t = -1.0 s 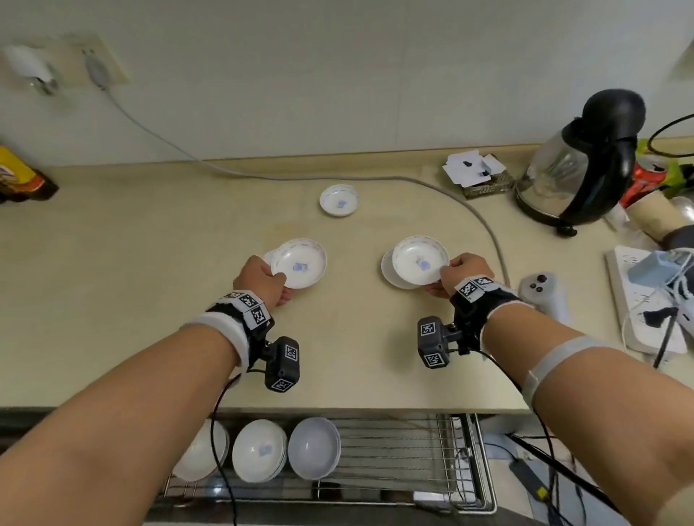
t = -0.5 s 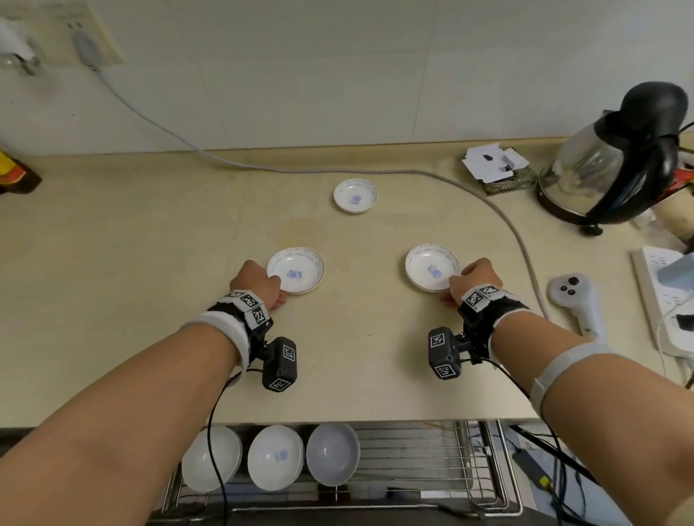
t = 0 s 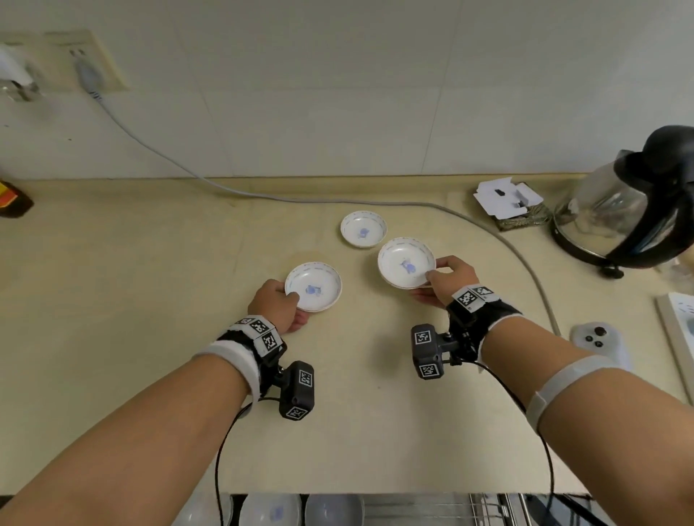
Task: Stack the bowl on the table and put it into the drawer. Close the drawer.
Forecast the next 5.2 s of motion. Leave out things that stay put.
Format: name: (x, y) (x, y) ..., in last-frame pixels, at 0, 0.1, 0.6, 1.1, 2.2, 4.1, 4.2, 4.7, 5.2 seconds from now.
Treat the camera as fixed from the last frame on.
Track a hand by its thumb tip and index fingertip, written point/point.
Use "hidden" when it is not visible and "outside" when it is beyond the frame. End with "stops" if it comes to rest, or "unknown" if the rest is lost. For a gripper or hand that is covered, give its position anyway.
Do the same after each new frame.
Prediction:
small white bowl with blue motif: (313, 286) (318, 257) (358, 216) (364, 217) (393, 448) outside stops
small white bowl with blue motif: (407, 264) (393, 245) (377, 224) hidden hidden hidden hidden hidden hidden
wire rack dish drawer: (380, 510) (380, 510) (380, 510) (380, 510) (380, 510) outside outside outside (330, 521)
left hand: (291, 299)/(292, 292) (294, 273)/(297, 266) (338, 225)/(341, 218) (346, 227)/(349, 216) (319, 464)/(336, 476) outside outside outside outside
right hand: (429, 280)/(426, 268) (416, 260)/(413, 248) (386, 233)/(384, 225) (385, 222)/(375, 227) (422, 440)/(393, 428) outside outside outside outside

